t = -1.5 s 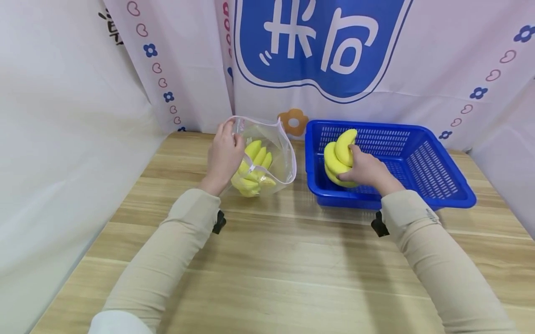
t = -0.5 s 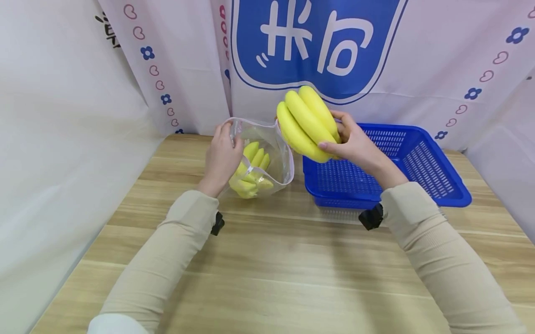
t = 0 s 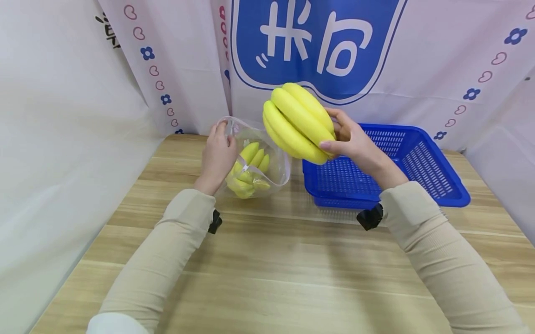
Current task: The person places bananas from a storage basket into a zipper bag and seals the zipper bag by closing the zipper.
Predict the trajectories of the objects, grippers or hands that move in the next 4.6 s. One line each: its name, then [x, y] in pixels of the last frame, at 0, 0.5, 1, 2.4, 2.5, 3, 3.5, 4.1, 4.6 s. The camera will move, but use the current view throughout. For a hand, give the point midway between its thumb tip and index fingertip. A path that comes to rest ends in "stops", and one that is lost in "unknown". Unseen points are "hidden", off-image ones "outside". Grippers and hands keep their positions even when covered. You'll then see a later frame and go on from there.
bunch of yellow bananas: [299, 123] [285, 141] [282, 153] [281, 161] [283, 159] [279, 153] [270, 149] [263, 157] [269, 159]
clear plastic zipper bag: [257, 159] [249, 163] [246, 162] [246, 158] [247, 158] [253, 155] [257, 154] [257, 156] [263, 156]
left hand: [222, 128] [222, 129] [222, 130] [224, 130] [225, 130] [234, 133] [237, 133] [239, 131] [240, 130]
right hand: [310, 127] [299, 143] [292, 154] [286, 159] [286, 156] [279, 149] [265, 144] [254, 156] [279, 133]

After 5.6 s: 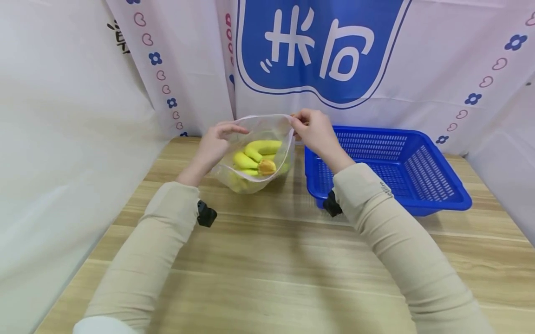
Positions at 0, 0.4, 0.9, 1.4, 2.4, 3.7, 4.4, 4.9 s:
bunch of yellow bananas: [262, 159] [271, 156] [271, 155] [271, 159] [273, 162] [271, 167] stops
clear plastic zipper bag: [257, 155] [266, 151] [264, 150] [265, 154] [267, 152] [269, 154] stops
bunch of yellow bananas: [240, 178] [251, 172] [250, 170] [251, 180] [252, 184] stops
left hand: [228, 139] [232, 144] [220, 136] [215, 118] [220, 119] [239, 120] [231, 116] [225, 114]
right hand: [283, 122] [299, 118] [299, 114] [304, 117] [303, 107] [242, 124] [241, 123] [251, 124]

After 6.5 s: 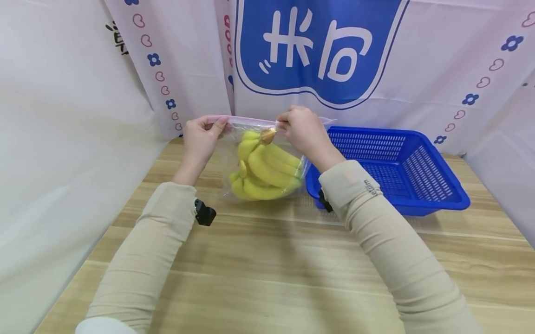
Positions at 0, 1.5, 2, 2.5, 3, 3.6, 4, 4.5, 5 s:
right hand: [271, 124] [280, 126] [281, 127] [284, 128] [286, 128] [288, 128] [290, 128] [293, 128] [296, 127]

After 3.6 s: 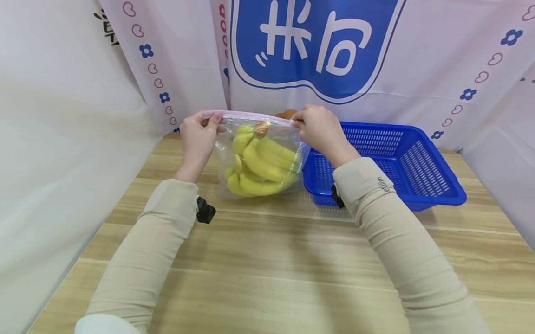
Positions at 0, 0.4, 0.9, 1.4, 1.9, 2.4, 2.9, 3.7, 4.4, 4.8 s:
right hand: [286, 123] [287, 123] [290, 123] [294, 123] [296, 122] [298, 122] [301, 122] [308, 122] [312, 122] [316, 122]

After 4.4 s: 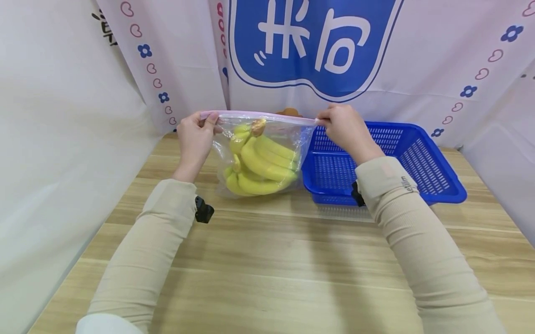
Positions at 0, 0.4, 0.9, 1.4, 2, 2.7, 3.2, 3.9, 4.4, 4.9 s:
bunch of yellow bananas: [267, 158] [267, 158] [263, 160] [260, 161] [256, 164] [255, 164] [247, 157] [241, 152] [239, 152] [240, 159]
clear plastic zipper bag: [261, 155] [261, 155] [256, 157] [255, 160] [252, 163] [250, 162] [244, 156] [239, 159] [239, 160] [240, 166]
bunch of yellow bananas: [245, 181] [245, 181] [242, 183] [241, 184] [240, 187] [241, 187] [233, 173] [237, 152] [240, 138] [240, 139]
left hand: [211, 115] [210, 115] [203, 118] [208, 120] [214, 132] [219, 136] [216, 133] [206, 153] [203, 158] [205, 165]
right hand: [310, 120] [314, 120] [303, 131] [286, 139] [276, 141] [266, 144] [259, 149] [249, 163] [249, 166] [252, 176]

